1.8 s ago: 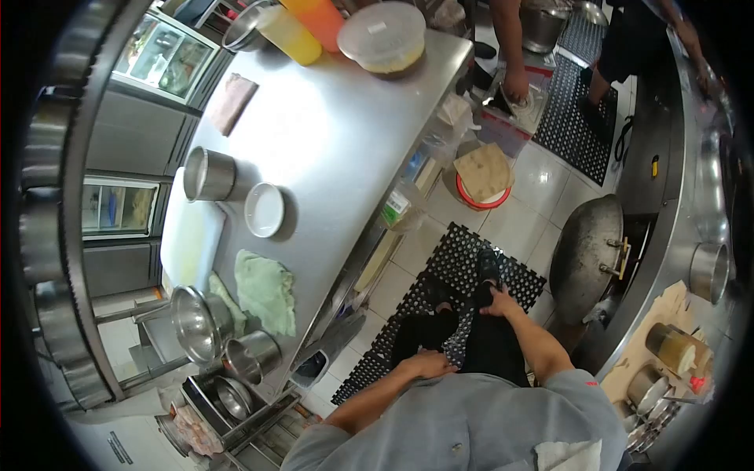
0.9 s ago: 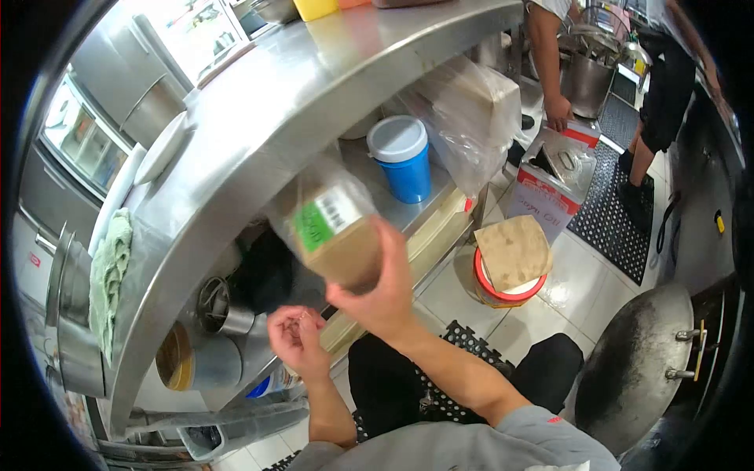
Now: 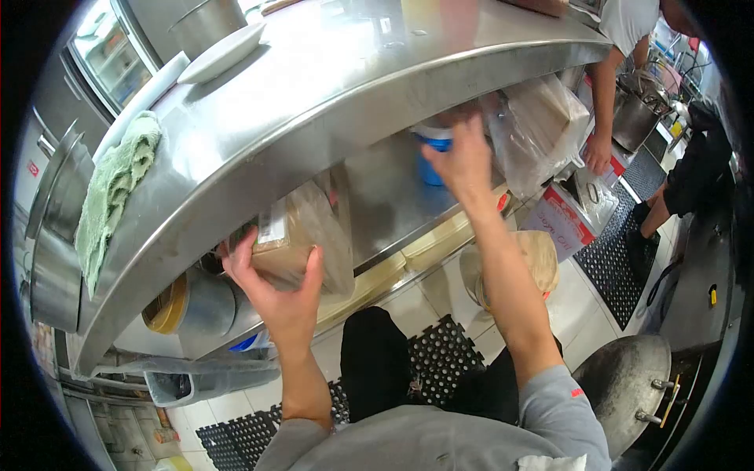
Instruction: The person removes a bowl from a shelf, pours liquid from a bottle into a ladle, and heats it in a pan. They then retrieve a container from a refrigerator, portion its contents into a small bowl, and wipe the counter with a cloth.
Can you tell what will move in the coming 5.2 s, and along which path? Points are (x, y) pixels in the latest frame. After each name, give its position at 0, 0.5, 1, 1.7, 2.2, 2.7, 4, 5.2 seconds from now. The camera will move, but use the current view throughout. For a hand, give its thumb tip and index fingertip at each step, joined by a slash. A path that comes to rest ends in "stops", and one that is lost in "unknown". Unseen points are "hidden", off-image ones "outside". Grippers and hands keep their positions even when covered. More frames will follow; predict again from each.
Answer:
plastic-wrapped brown pack with green label: (297, 239) (308, 234) (308, 231) (277, 247) stops
blue tub with white lid: (434, 153) (348, 166) stops
white plastic bowl: (420, 109) (409, 120) (399, 129) (415, 166) (434, 172) (420, 193) (413, 246) (432, 246)
yellowish lid with black ring: hidden hidden hidden (418, 128) (430, 131) (426, 132) (410, 165) (408, 163)
white paper slip: hidden hidden hidden hidden hidden (406, 208) (406, 208) (406, 252)
left hand: (314, 254)/(251, 230) (312, 249)/(257, 229) (307, 247)/(251, 223) (450, 179)/(374, 148) (444, 186)/(392, 149) (408, 254)/(390, 238) (386, 305)/(389, 302) (402, 299)/(409, 293)
right hand: (425, 148)/(443, 116) (418, 71)/(419, 60) (404, 103)/(399, 96) (443, 174)/(439, 162) (448, 120)/(435, 102) (473, 140)/(465, 128) (459, 162)/(453, 148) (425, 252)/(404, 236)

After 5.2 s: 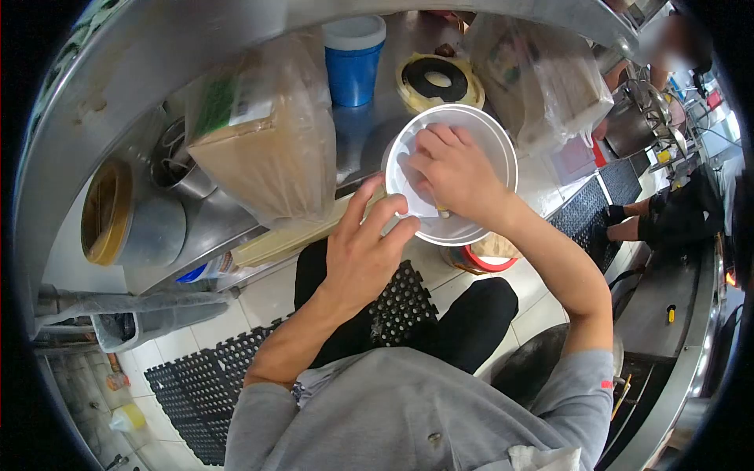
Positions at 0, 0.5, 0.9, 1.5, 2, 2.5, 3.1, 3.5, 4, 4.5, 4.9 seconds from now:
white plastic bowl: (450, 174) (434, 160) (436, 162) (438, 166) (439, 167) (426, 218) (423, 236) (429, 221) (440, 142) (440, 135) (459, 133)
yellowish lid with black ring: (438, 81) (438, 81) (438, 81) (438, 81) (438, 81) (445, 83) (466, 122) (504, 129) (457, 130) (450, 127) (462, 131)
white paper slip: (412, 177) (462, 165) (454, 162) (417, 165) (437, 244) (437, 244) (437, 244) (437, 244) hidden hidden hidden
left hand: (400, 231)/(410, 224) (393, 228)/(405, 219) (393, 229)/(403, 222) (394, 232)/(406, 225) (396, 235)/(410, 226) (382, 294)/(392, 285) (377, 308)/(388, 299) (391, 295)/(397, 285) (420, 199)/(389, 150) (409, 194)/(387, 128) (420, 186)/(382, 114)
right hand: (426, 182)/(408, 159) (497, 185)/(491, 177) (492, 185)/(483, 170) (463, 206)/(458, 198) (482, 137)/(473, 135) (449, 144)/(456, 114) (482, 165)/(486, 160) (525, 186)/(536, 182) (487, 200)/(490, 179) (459, 201)/(470, 183) (460, 198)/(474, 185)

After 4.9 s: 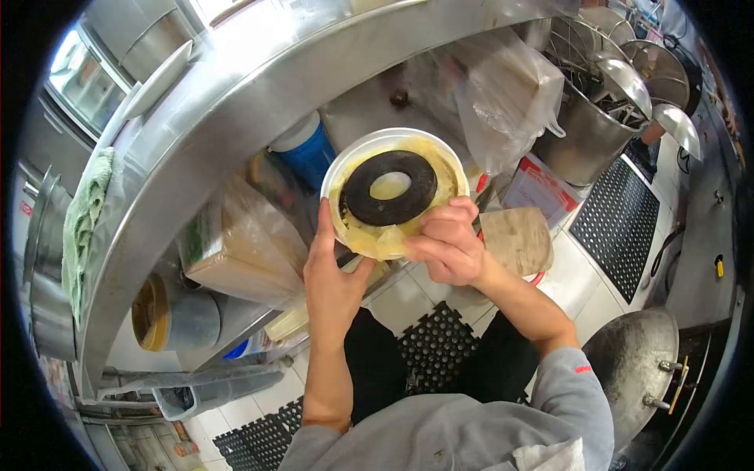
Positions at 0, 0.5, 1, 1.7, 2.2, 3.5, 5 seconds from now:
white plastic bowl: (394, 193) (387, 175) (376, 195) (358, 196) (353, 214) (391, 77) hidden
yellowish lid with black ring: (392, 192) (390, 164) (372, 145) (355, 189) (351, 206) hidden hidden
small brown scrap: (399, 99) (399, 99) hidden hidden hidden (517, 295) hidden
left hand: (378, 251)/(323, 201) (385, 220)/(323, 186) (380, 218)/(322, 173) (361, 255)/(328, 235) (357, 276)/(323, 254) (389, 63)/(357, 58) unknown
right hand: (412, 253)/(413, 241) (414, 206)/(408, 199) (402, 195)/(397, 186) (380, 69)/(377, 62) (381, 63)/(380, 55) (528, 296)/(531, 282) (154, 446)/(166, 446)

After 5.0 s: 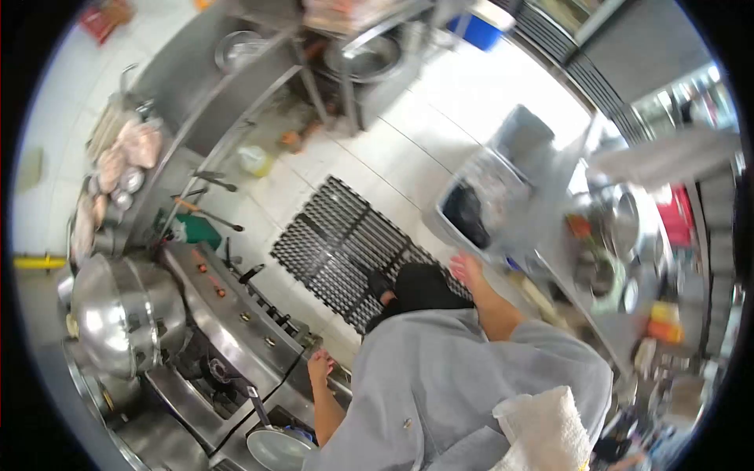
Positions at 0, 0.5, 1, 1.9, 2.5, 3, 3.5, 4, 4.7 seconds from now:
left hand: (327, 350)/(329, 352) (304, 311)/(303, 309) (246, 273)/(252, 277) (314, 237)/(320, 238) (377, 211)/(383, 210) unknown
right hand: (461, 251)/(457, 253) (303, 93)/(303, 91) (144, 87)/(149, 90) (168, 82)/(169, 82) (140, 109)/(141, 117) unknown

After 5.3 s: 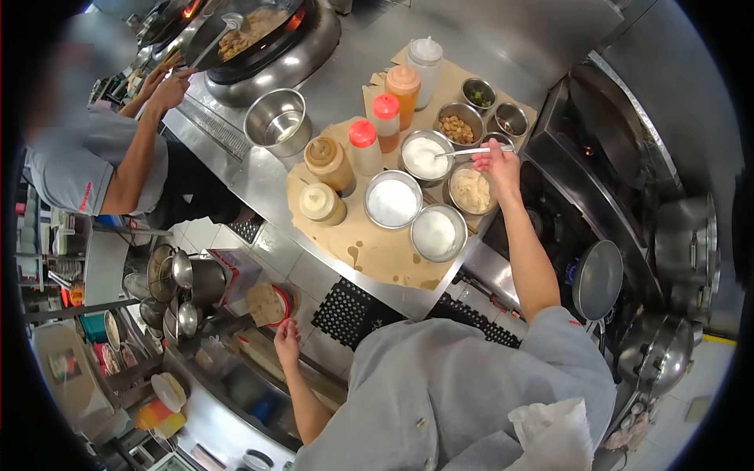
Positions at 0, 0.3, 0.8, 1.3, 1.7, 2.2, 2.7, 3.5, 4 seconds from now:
long metal spoon: (467, 152) (469, 153) (460, 151) (487, 150) (576, 227) (635, 305) (621, 225) (421, 142) hidden
left hand: (293, 323)/(297, 323) (327, 350)/(332, 352) (324, 345)/(327, 345) (329, 354)/(333, 354) (335, 330)/(336, 330) (348, 316)/(348, 318) (339, 338)/(340, 338) (376, 385)/(378, 386) (409, 431)/(411, 432)
right hand: (492, 138)/(481, 146) (505, 144)/(493, 150) (485, 142)/(476, 150) (527, 148)/(513, 152) (610, 242)/(596, 239) (641, 316)/(637, 315) (639, 240)/(631, 234) (459, 125)/(462, 122) (351, 345)/(379, 342)

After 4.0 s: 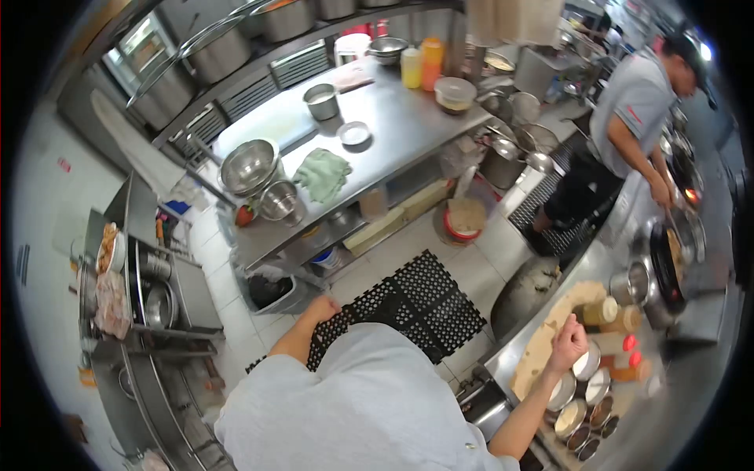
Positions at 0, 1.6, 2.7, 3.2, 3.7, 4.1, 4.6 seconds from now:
long-handled metal ladle: hidden hidden hidden hidden hidden outside (299, 402)
left hand: (341, 310)/(336, 311) outside unknown

